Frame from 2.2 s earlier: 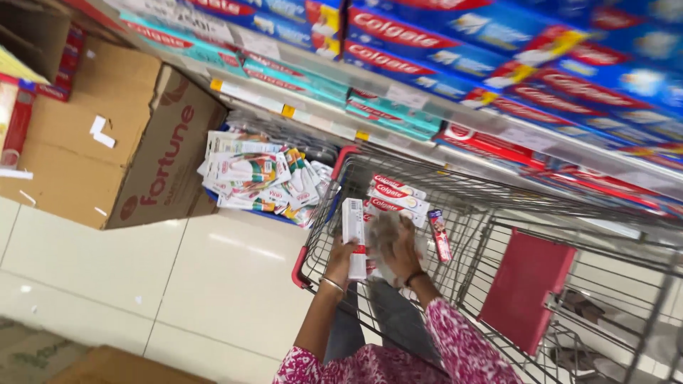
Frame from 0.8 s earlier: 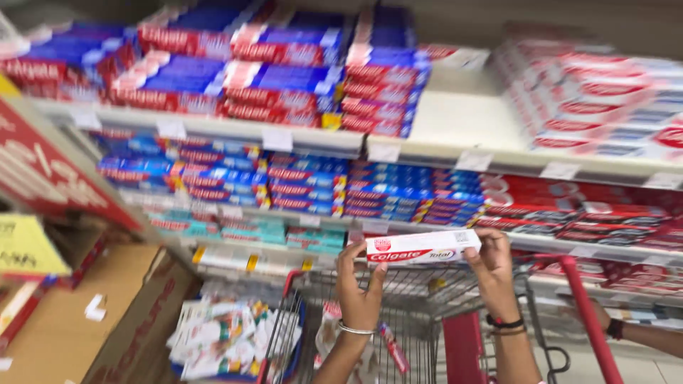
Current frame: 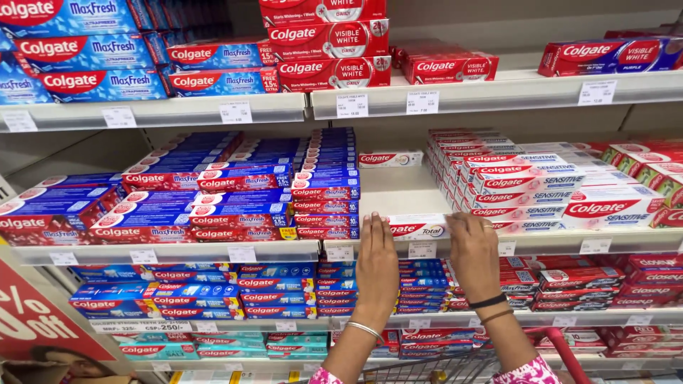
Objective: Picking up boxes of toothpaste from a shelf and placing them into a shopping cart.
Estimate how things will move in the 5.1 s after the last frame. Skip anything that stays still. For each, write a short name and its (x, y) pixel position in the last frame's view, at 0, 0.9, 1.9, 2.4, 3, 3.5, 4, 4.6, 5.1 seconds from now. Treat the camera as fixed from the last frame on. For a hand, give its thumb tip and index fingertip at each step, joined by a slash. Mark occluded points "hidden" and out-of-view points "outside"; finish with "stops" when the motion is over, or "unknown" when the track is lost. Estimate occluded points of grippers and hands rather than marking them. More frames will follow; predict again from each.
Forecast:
white Colgate Total toothpaste box: (414, 227) (398, 170) (394, 159) (392, 161) hidden hidden hidden hidden hidden
left hand: (383, 248)/(381, 216) (389, 183)/(378, 164) (385, 178)/(378, 155) (399, 201)/(401, 190) outside outside outside outside outside
right hand: (450, 230)/(448, 218) (427, 180)/(418, 169) (422, 181)/(409, 159) (422, 175)/(406, 158) outside outside outside outside outside

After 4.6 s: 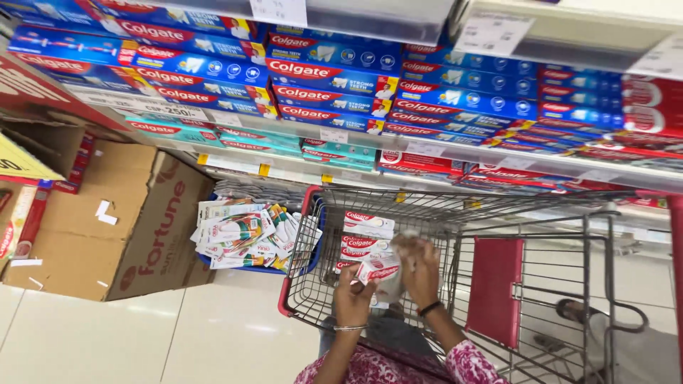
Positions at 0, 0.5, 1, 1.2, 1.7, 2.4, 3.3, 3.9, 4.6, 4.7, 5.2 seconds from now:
white Colgate Total toothpaste box: (378, 269) (371, 281) (367, 293) (383, 281) (381, 282) (391, 288) (416, 273) (392, 251) (355, 248) (358, 246) (377, 251)
grey-white wiping cloth: (399, 267) (414, 275) (393, 260) (419, 244) (433, 230) (415, 268) (425, 279) (391, 309) (379, 261) (377, 266) (377, 249)
left hand: (376, 285)/(367, 270) (356, 284)/(351, 282) (349, 276)/(361, 271) (352, 275)/(373, 274) (352, 284)/(375, 294) (381, 289)/(384, 279) (402, 292)/(408, 269) (382, 266)/(384, 250) (344, 253)/(346, 248) (340, 252)/(338, 250) (342, 248)/(351, 250)
right hand: (400, 259)/(401, 244) (402, 282)/(398, 272) (382, 309)/(368, 286) (421, 268)/(410, 245) (417, 276)/(405, 243) (417, 256)/(421, 236) (439, 247)/(450, 236) (395, 305)/(405, 279) (371, 266)/(373, 249) (371, 263)/(373, 249) (413, 245)/(410, 239)

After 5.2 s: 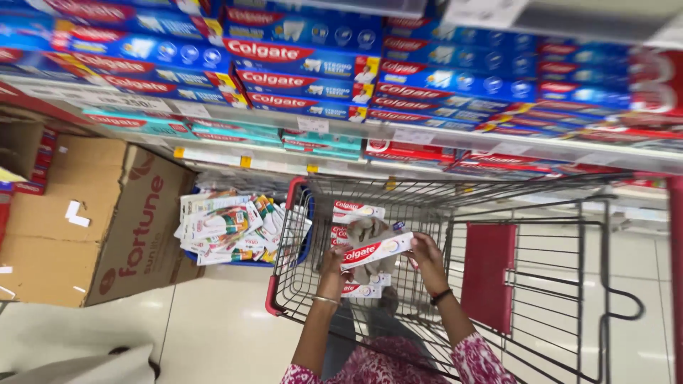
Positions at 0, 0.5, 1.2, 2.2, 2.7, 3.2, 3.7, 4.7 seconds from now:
white Colgate Total toothpaste box: (376, 251) (506, 252) outside outside outside outside outside hidden
white Colgate Total toothpaste box: (341, 231) hidden hidden hidden hidden hidden hidden (359, 239)
grey-white wiping cloth: (369, 237) (369, 237) hidden hidden hidden hidden hidden (389, 258)
left hand: (338, 248)/(347, 248) (423, 251)/(407, 220) (658, 85)/outside outside outside outside (535, 212)/(558, 193) (351, 257)/(349, 235)
right hand: (414, 241)/(410, 234) (555, 238)/(562, 218) outside outside outside outside (615, 202)/(618, 176) (373, 264)/(381, 234)

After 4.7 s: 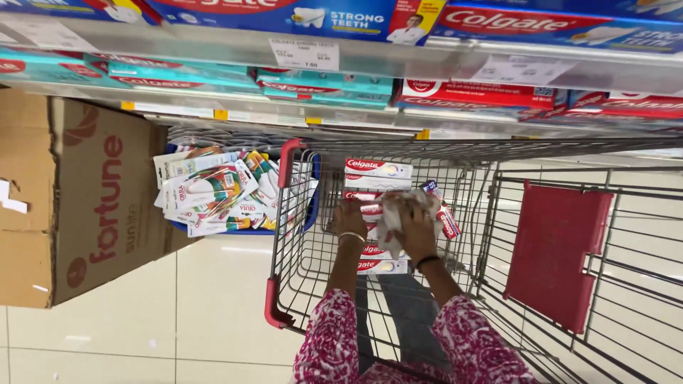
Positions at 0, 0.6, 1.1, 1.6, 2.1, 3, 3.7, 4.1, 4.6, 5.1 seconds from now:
white Colgate Total toothpaste box: (368, 199) (386, 242) (415, 302) (426, 312) (395, 267) (392, 278) (372, 244) (374, 247) (429, 277) (379, 270)
grey-white wiping cloth: (403, 219) (416, 242) (448, 256) (434, 316) (458, 284) (444, 308) (438, 323) (460, 273) (453, 305) (410, 251)
left hand: (361, 224)/(357, 200) (377, 258)/(368, 230) (398, 318)/(419, 299) (417, 318)/(447, 313) (404, 247)/(356, 231) (376, 243)/(358, 224) (339, 220)/(363, 205) (333, 232)/(362, 203) (423, 282)/(415, 260) (354, 246)/(356, 218)
right hand: (389, 235)/(398, 200) (413, 259)/(409, 221) (435, 287)/(431, 247) (435, 318)/(447, 276) (438, 290)/(448, 263) (437, 321)/(439, 283) (442, 330)/(418, 322) (437, 294)/(438, 288) (470, 308)/(448, 284) (422, 252)/(410, 227)

